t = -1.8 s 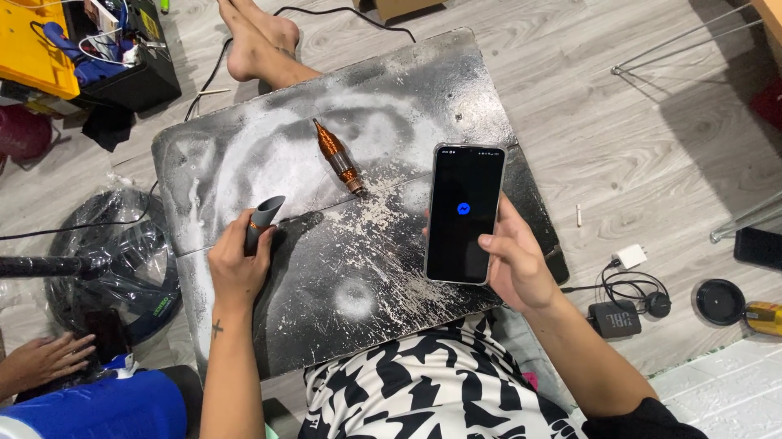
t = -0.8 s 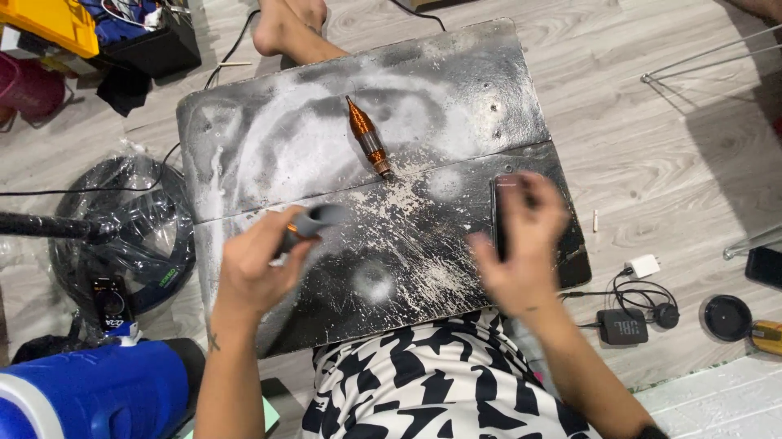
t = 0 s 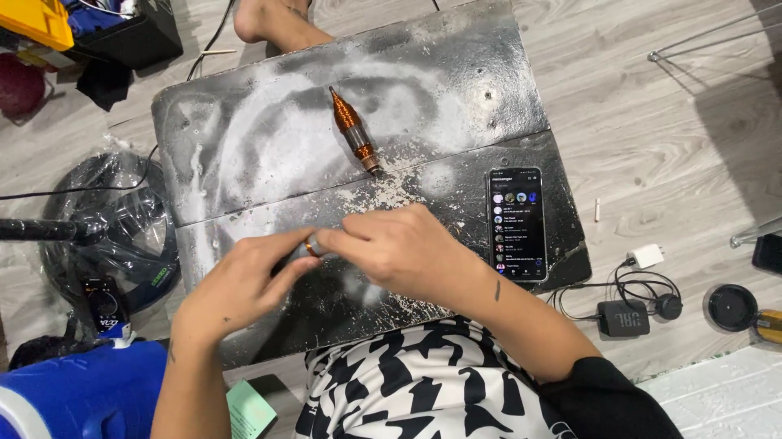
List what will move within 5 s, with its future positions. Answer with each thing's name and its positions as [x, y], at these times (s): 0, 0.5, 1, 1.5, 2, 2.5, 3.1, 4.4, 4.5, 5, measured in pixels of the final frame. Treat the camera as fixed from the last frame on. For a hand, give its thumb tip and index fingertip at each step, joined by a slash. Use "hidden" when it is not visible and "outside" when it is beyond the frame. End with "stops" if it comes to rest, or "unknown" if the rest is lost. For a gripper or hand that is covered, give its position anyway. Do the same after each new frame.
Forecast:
smartphone in clear case: [517, 224] [517, 224] [517, 224] [517, 224] [529, 207] [423, 254] [412, 236] [429, 232] [428, 231] [464, 207]
gray pipe wound with copper wire: [310, 248] [332, 284] [285, 248] [278, 239] [277, 240] [280, 232] stops
left hand: [310, 260]/[319, 236] [340, 300]/[318, 250] [307, 267]/[299, 229] [292, 243]/[296, 224] [286, 244]/[292, 224] [288, 235]/[293, 217] [284, 229]/[292, 212] [286, 230]/[294, 213] stops
right hand: [335, 236]/[321, 233] [353, 228]/[341, 218] [529, 224]/[515, 210] [517, 233]/[561, 170] [503, 248]/[573, 169] [464, 261]/[428, 202] [437, 290]/[447, 183] [456, 253]/[454, 190] [457, 253]/[452, 194] [460, 296]/[474, 175]

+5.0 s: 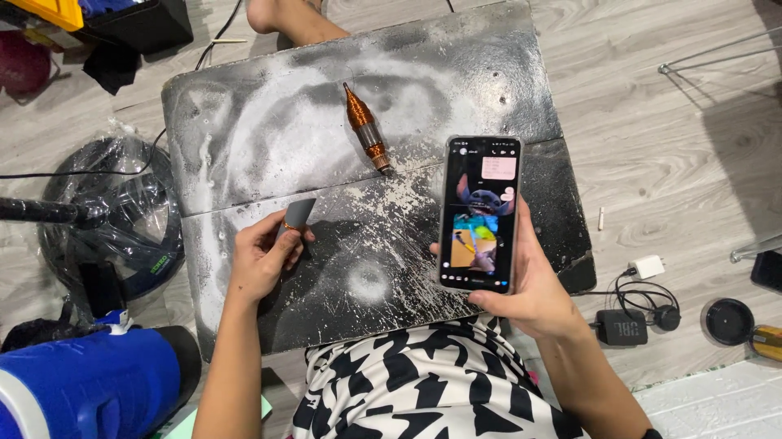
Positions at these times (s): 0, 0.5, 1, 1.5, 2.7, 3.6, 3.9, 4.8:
smartphone in clear case: [479, 215] [708, 185] [608, 224] [594, 215] [585, 222] stops
gray pipe wound with copper wire: [293, 227] [293, 228] [296, 227] [296, 233] [355, 251] [354, 265] [331, 260] [297, 232]
left hand: [300, 233]/[302, 209] [299, 233]/[304, 211] [298, 230]/[307, 214] [297, 235]/[307, 219] [370, 268]/[381, 232] [340, 285]/[337, 256] [324, 285]/[319, 252] [311, 247]/[308, 220]
right hand: [473, 303]/[491, 184] [728, 207]/[720, 161] [625, 218]/[628, 217] [585, 232]/[608, 223] [420, 240]/[407, 183] [354, 233]/[345, 235] [346, 244]/[326, 248] [346, 221]/[329, 225]

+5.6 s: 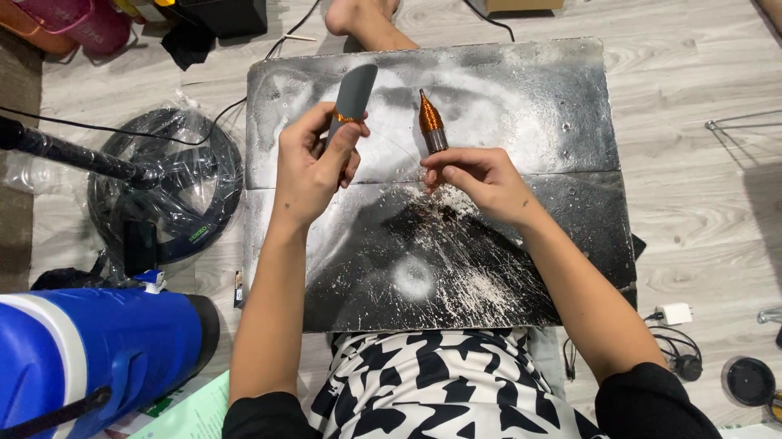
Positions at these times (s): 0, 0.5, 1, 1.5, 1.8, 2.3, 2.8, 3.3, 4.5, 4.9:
gray pipe wound with copper wire: [347, 118] [386, 133] [405, 158] [397, 149] [400, 146] [412, 147] [404, 147] [382, 138] [399, 147] [407, 153]
left hand: [356, 122]/[364, 120] [389, 133]/[401, 133] [408, 163]/[420, 159] [399, 148]/[415, 148] [401, 145]/[417, 148] [411, 142]/[430, 149] [402, 137]/[422, 144] [382, 128]/[402, 130] [407, 152]/[417, 151] [413, 154]/[425, 154]
right hand: [446, 170]/[424, 163] [438, 183]/[422, 186] [425, 184]/[430, 174] [441, 176]/[435, 173] [467, 189]/[456, 188] [461, 239]/[462, 226] [521, 257]/[532, 269] [636, 255]/[617, 294] [597, 274]/[601, 257] [460, 205]/[445, 175]

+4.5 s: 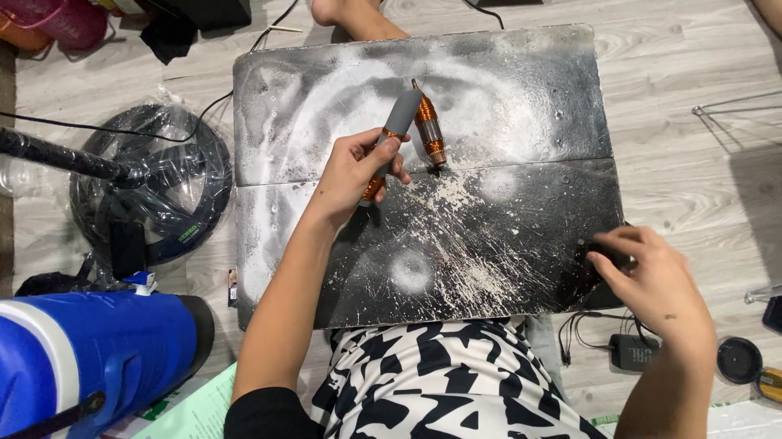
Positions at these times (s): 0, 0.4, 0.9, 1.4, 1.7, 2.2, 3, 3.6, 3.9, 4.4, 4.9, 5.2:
gray pipe wound with copper wire: [391, 137] [400, 142] [320, 117] [179, 108] [223, 107] [366, 116] [390, 208] [378, 172] [374, 169] [396, 197] [412, 197] [375, 156]
left hand: [399, 141]/[409, 140] [406, 144]/[418, 143] [326, 114]/[341, 114] [171, 96]/[199, 98] [228, 103]/[248, 105] [373, 127]/[381, 124] [379, 217]/[379, 205] [375, 186]/[371, 163] [368, 188]/[361, 157] [386, 212]/[389, 188] [409, 210]/[410, 186] [390, 169]/[392, 150]
right hand: [593, 261]/[597, 244] [455, 195]/[439, 165] [416, 203]/[410, 206] [462, 212]/[455, 213] [447, 229]/[437, 206] [392, 179]/[378, 184] [411, 170]/[403, 172] [397, 196]/[388, 203] [401, 199]/[399, 200] [411, 175]/[405, 174] [427, 171]/[413, 175] [425, 186]/[413, 159]

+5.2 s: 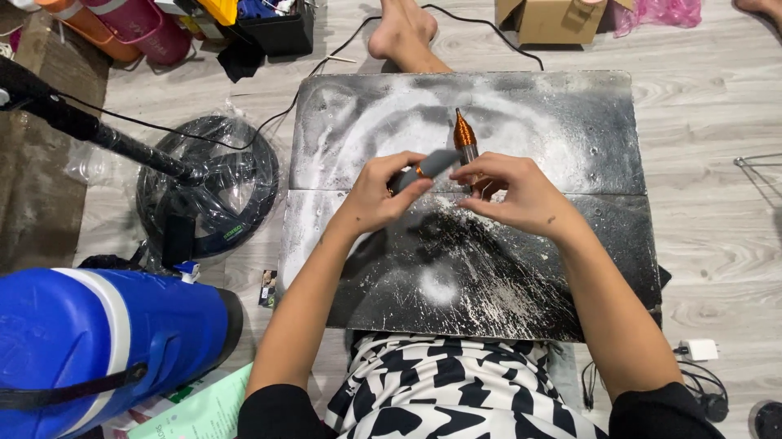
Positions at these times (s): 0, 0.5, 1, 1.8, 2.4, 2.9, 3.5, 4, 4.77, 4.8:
gray pipe wound with copper wire: [419, 171] [421, 140] [422, 144] [443, 165] [437, 154] [437, 154] [435, 156] [430, 153] stops
left hand: [432, 183]/[434, 167] [424, 132]/[438, 145] [423, 137]/[435, 148] [444, 169]/[455, 178] [446, 152]/[453, 164] [445, 156]/[450, 167] [445, 161]/[451, 173] [436, 152]/[447, 165] stops
right hand: [462, 201]/[453, 176] [505, 205]/[494, 197] [520, 237]/[507, 224] [471, 196]/[460, 190] [460, 225]/[477, 202] [489, 189]/[489, 178] [481, 191]/[491, 197] [533, 176]/[550, 204] [510, 171]/[542, 140] [511, 172]/[541, 140]

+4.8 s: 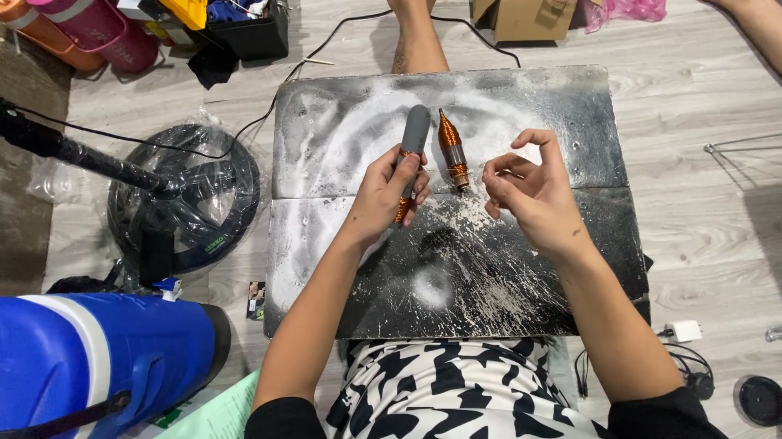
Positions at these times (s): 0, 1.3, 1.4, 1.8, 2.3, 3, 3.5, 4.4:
left hand: [414, 154]/[426, 167] [418, 163]/[429, 172] [411, 163]/[427, 174] [404, 154]/[418, 166] [402, 154]/[412, 169] [402, 155]/[415, 168] [431, 170]/[423, 173] [429, 176]/[425, 179]
right hand: [491, 177]/[519, 144] [461, 231]/[455, 207] [458, 225]/[451, 208] [465, 203]/[463, 198] [472, 190]/[484, 162] [462, 181]/[465, 183] [446, 193]/[467, 192] [453, 198]/[456, 191]

